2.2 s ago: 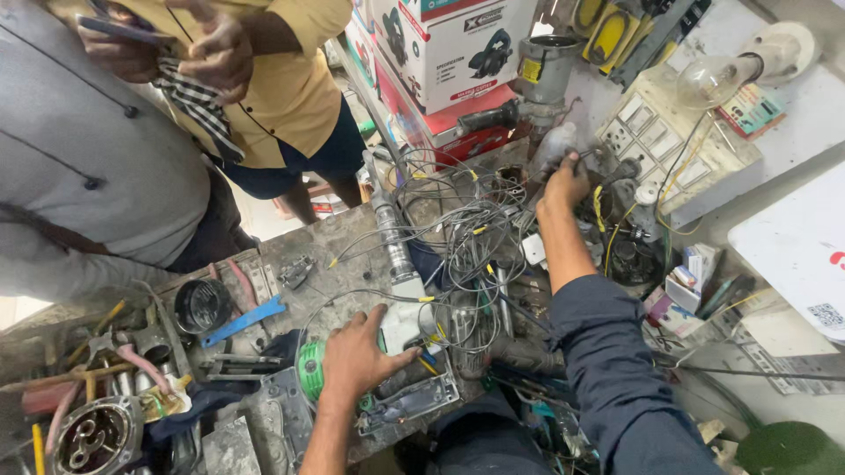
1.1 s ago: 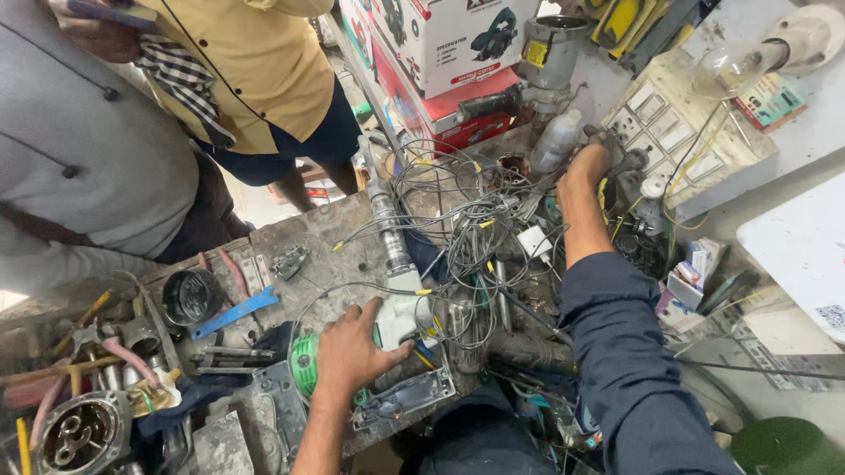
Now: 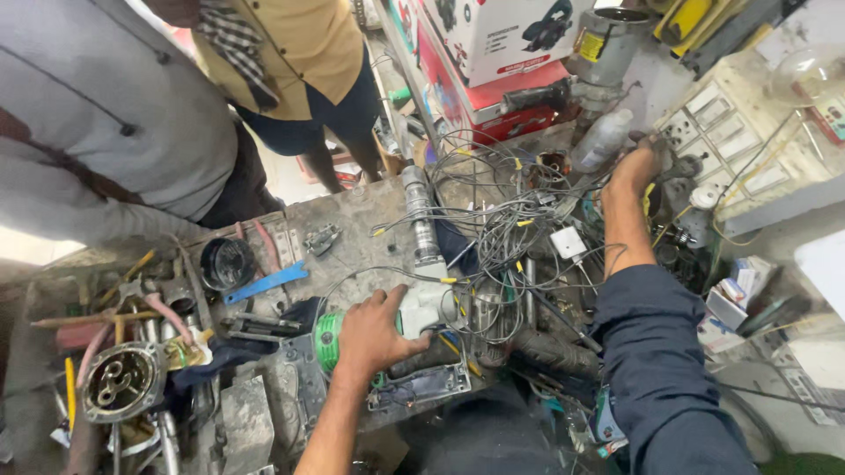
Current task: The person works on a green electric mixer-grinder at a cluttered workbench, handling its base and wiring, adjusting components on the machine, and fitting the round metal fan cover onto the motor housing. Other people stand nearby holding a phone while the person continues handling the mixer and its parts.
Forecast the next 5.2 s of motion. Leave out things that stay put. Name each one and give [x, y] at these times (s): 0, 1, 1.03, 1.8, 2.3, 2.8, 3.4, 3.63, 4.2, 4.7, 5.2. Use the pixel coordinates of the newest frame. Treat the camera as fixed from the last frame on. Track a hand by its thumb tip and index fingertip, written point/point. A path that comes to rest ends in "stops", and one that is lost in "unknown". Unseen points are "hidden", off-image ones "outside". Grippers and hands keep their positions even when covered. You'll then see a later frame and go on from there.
right hand: [650, 131]/[632, 131] [541, 316]/[560, 269] [531, 324]/[550, 278] [488, 325]/[495, 307] [465, 324]/[472, 323] [380, 411]/[374, 366] [412, 410]/[422, 393] [417, 406]/[424, 393] [433, 415]/[435, 401] [444, 390]/[448, 381] [444, 381]/[456, 384]

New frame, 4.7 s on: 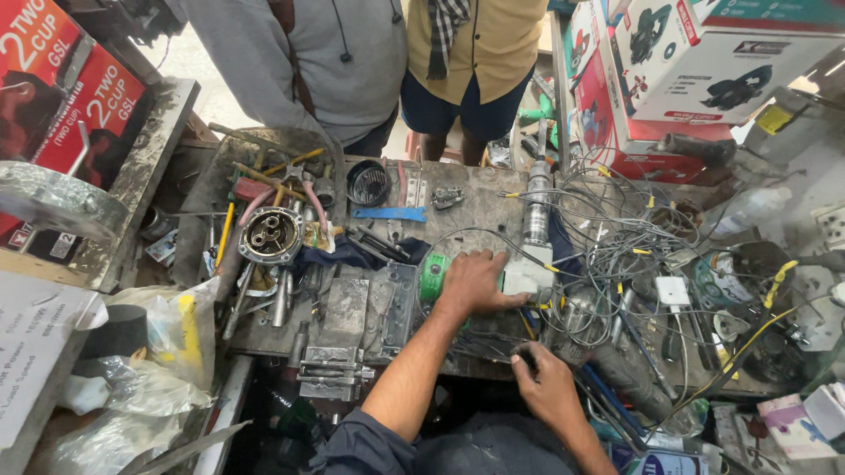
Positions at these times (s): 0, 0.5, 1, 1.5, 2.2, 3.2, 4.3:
right hand: [517, 358]/[520, 353] [515, 353]/[522, 362] [511, 356]/[518, 340] [499, 360]/[501, 357] [522, 347]/[526, 348] [495, 353]/[490, 349] [492, 358]/[492, 354]

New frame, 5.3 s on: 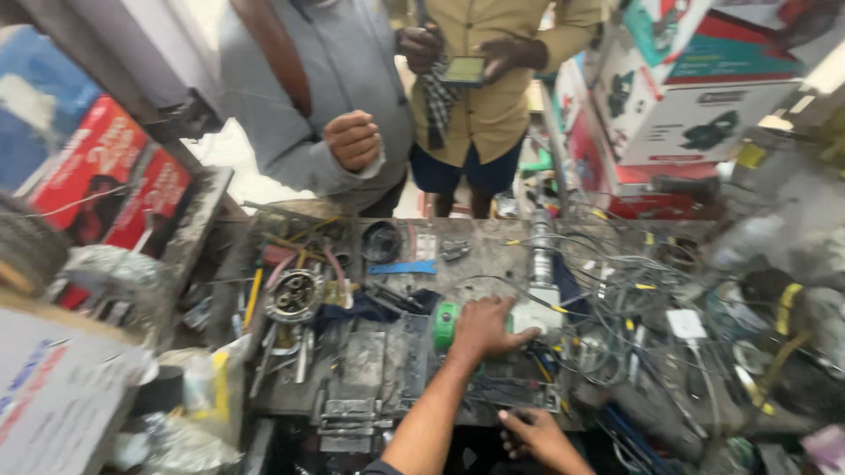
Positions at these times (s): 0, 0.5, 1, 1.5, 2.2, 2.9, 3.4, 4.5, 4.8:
right hand: [507, 415]/[506, 428] [502, 415]/[504, 433] [500, 415]/[509, 441] [517, 410]/[520, 410] [518, 408]/[524, 405] [521, 401]/[530, 426] [507, 415]/[514, 399] [575, 378]/[572, 404] [609, 364]/[622, 372]

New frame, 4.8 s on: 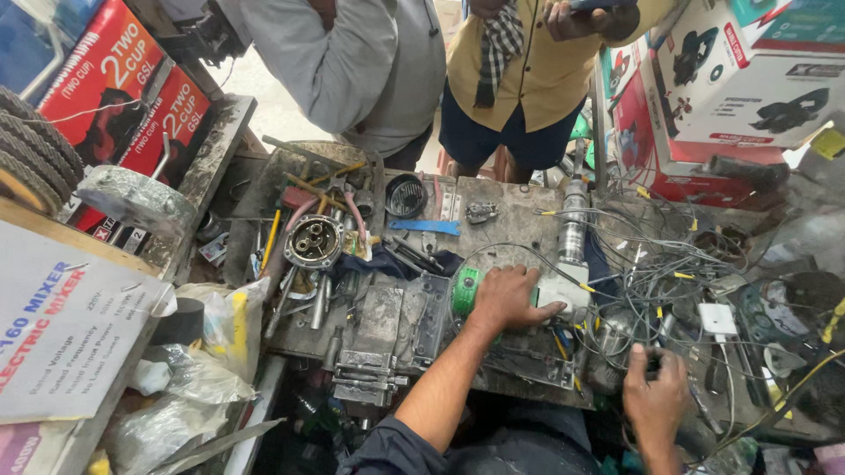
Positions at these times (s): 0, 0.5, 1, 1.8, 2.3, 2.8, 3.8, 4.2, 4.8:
right hand: [636, 350]/[648, 359] [630, 346]/[644, 354] [631, 348]/[638, 352] [632, 353]/[635, 351] [631, 354]/[634, 354] [629, 353]/[634, 352] [650, 379]/[665, 365] [636, 366]/[642, 351] [631, 350]/[638, 340]

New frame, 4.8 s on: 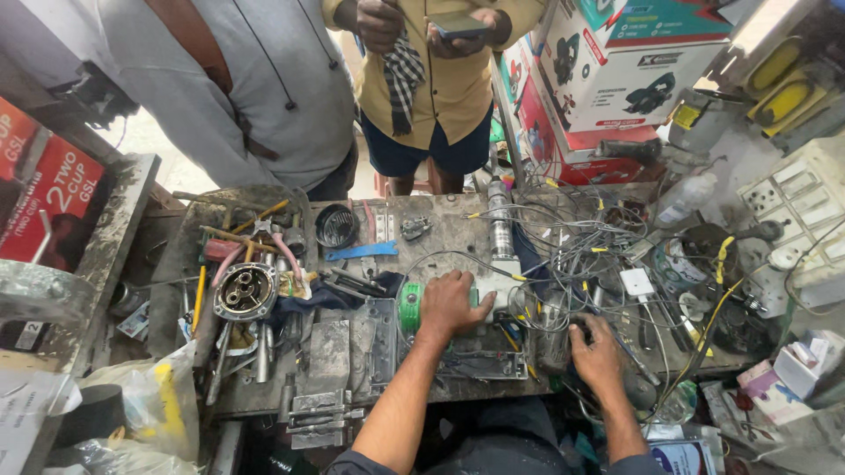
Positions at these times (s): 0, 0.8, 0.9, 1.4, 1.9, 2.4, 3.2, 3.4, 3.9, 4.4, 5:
left hand: [494, 296]/[467, 285] [498, 327]/[486, 277] [493, 329]/[488, 279] [490, 327]/[485, 278] [483, 327]/[485, 279] [480, 327]/[484, 277] [482, 323]/[485, 278] [483, 322]/[485, 278] stops
right hand: [573, 327]/[577, 316] [574, 326]/[577, 315] [574, 326]/[576, 316] [574, 327]/[577, 317] [573, 327]/[577, 317] [543, 330]/[551, 313] [515, 318]/[523, 300] [516, 317]/[523, 300] [517, 324]/[530, 301] [585, 334]/[600, 323] [579, 325]/[592, 323]

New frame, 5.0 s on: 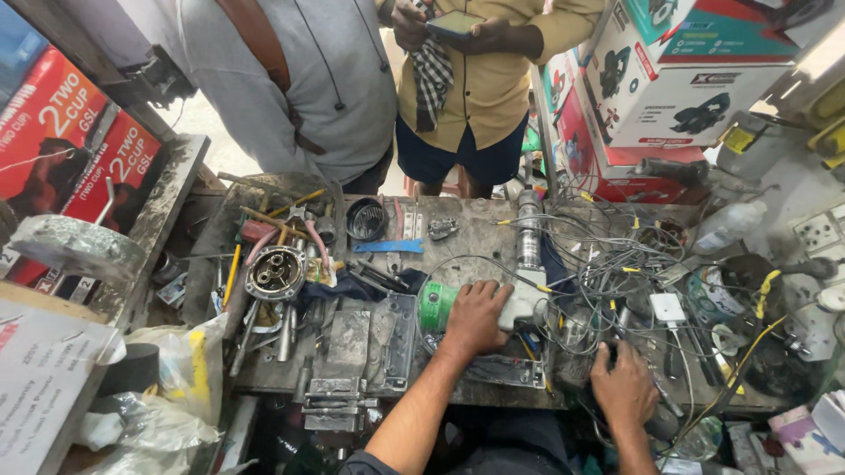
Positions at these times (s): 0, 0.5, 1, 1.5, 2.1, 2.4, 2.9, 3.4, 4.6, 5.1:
right hand: [602, 346]/[616, 346] [604, 348]/[617, 345] [604, 348]/[618, 350] [604, 350]/[614, 354] [603, 350]/[614, 353] [603, 350]/[613, 355] [521, 402]/[519, 402] [528, 389]/[517, 390] [562, 394]/[557, 397] [604, 356]/[614, 355]

